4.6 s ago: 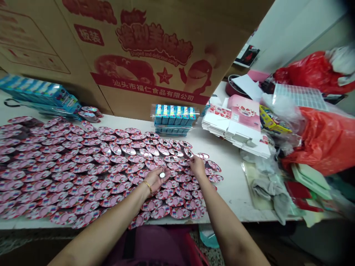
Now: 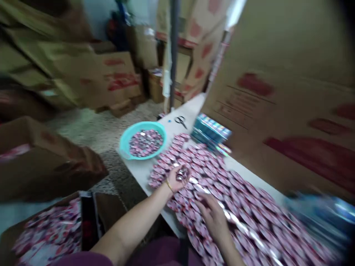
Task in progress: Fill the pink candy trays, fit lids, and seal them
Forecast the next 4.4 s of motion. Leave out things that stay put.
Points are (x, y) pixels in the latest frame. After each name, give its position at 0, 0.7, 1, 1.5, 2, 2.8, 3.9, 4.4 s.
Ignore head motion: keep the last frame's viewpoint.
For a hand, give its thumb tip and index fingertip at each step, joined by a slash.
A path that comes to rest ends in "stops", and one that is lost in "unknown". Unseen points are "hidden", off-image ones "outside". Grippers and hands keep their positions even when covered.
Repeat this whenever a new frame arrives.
handful of small round lids: (182, 174) outside outside outside outside outside outside outside
left hand: (183, 167)/(186, 167) outside outside outside outside outside outside outside

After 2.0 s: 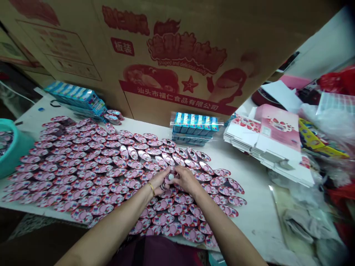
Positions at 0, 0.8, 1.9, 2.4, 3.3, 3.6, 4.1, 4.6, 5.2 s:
handful of small round lids: (168, 180) (165, 178) (168, 175) (156, 172) (155, 177) (146, 176) (139, 180) (143, 175) (149, 171)
left hand: (171, 168)/(173, 172) (171, 165)/(171, 168) (175, 176)/(173, 177) (161, 163)/(164, 163) (159, 168)/(162, 171) (151, 166)/(156, 169) (147, 171)/(150, 176) (150, 171)/(153, 175) (154, 173)/(159, 168)
right hand: (170, 180)/(171, 174) (197, 156)/(196, 156) (178, 166)/(177, 166) (192, 152)/(194, 149) (170, 166)/(168, 166) (182, 151)/(182, 149) (181, 153)/(180, 149) (181, 152)/(182, 149) (163, 154)/(161, 154)

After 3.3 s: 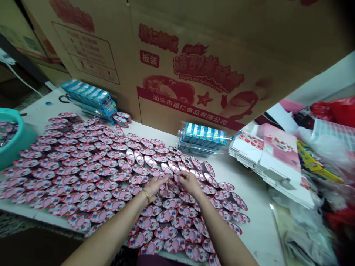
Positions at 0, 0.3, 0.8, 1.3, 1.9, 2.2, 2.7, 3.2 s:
handful of small round lids: (163, 186) (155, 184) (149, 188) (152, 183) (157, 179) (156, 177) (155, 172) (151, 176)
left hand: (168, 176)/(170, 180) (162, 174)/(165, 177) (158, 179)/(160, 184) (160, 179)/(161, 184) (163, 182)/(166, 177) (168, 168)/(171, 162) (156, 156)/(162, 165) (155, 165)/(157, 167)
right hand: (178, 176)/(175, 175) (189, 161)/(189, 159) (187, 163)/(186, 158) (188, 162)/(188, 159) (171, 163)/(169, 163) (173, 156)/(175, 152) (159, 168)/(157, 166) (178, 150)/(178, 150)

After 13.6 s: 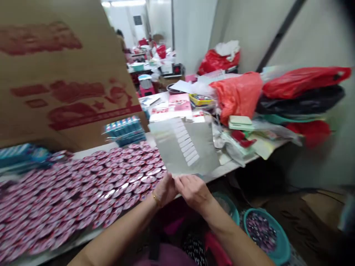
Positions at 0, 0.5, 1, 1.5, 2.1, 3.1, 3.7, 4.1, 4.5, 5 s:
holographic sticker sheet: (184, 146) (139, 177) (114, 197) (49, 239) (38, 232) (43, 217) stops
pale glossy backing sheet: (197, 151) (154, 164) (150, 173) stops
holographic sticker strip: hidden hidden hidden hidden hidden outside outside outside outside (1, 189)
left hand: (173, 170)/(185, 173) (124, 210)/(126, 214) (90, 225)/(94, 208) (40, 207)/(42, 213) (31, 200)/(35, 204) outside outside outside outside outside
right hand: (180, 186)/(175, 180) (141, 194)/(143, 187) (131, 189)/(132, 190) (48, 209)/(43, 205) (11, 205)/(14, 206) outside outside outside (6, 184)/(11, 183) (11, 183)/(17, 182)

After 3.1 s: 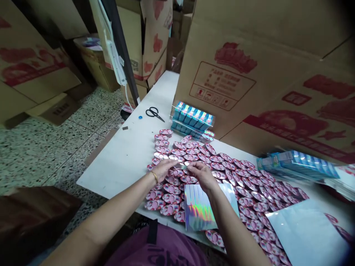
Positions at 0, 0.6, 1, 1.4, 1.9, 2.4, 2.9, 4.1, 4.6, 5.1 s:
holographic sticker sheet: (210, 207) (210, 207) (210, 207) (210, 207) (210, 207) (210, 207) (209, 206) (203, 200) stops
holographic sticker strip: (181, 166) (163, 130) stops
holographic sticker strip: hidden hidden hidden hidden hidden hidden hidden (181, 152) (162, 140) (162, 134)
left hand: (177, 161)/(179, 164) (160, 131)/(160, 129) (161, 129)/(160, 126) (161, 130)/(159, 127) (181, 154)/(178, 152) (208, 187)/(205, 182) (209, 185)/(207, 184) (178, 154)/(178, 153) (157, 140)/(157, 142) (152, 133)/(156, 136)
right hand: (190, 167)/(190, 168) (168, 129)/(168, 131) (170, 129)/(170, 130) (171, 130)/(172, 131) (205, 151)/(203, 149) (228, 184)/(224, 179) (238, 194)/(232, 189) (187, 152)/(190, 155) (168, 139)/(169, 142) (165, 133)/(166, 136)

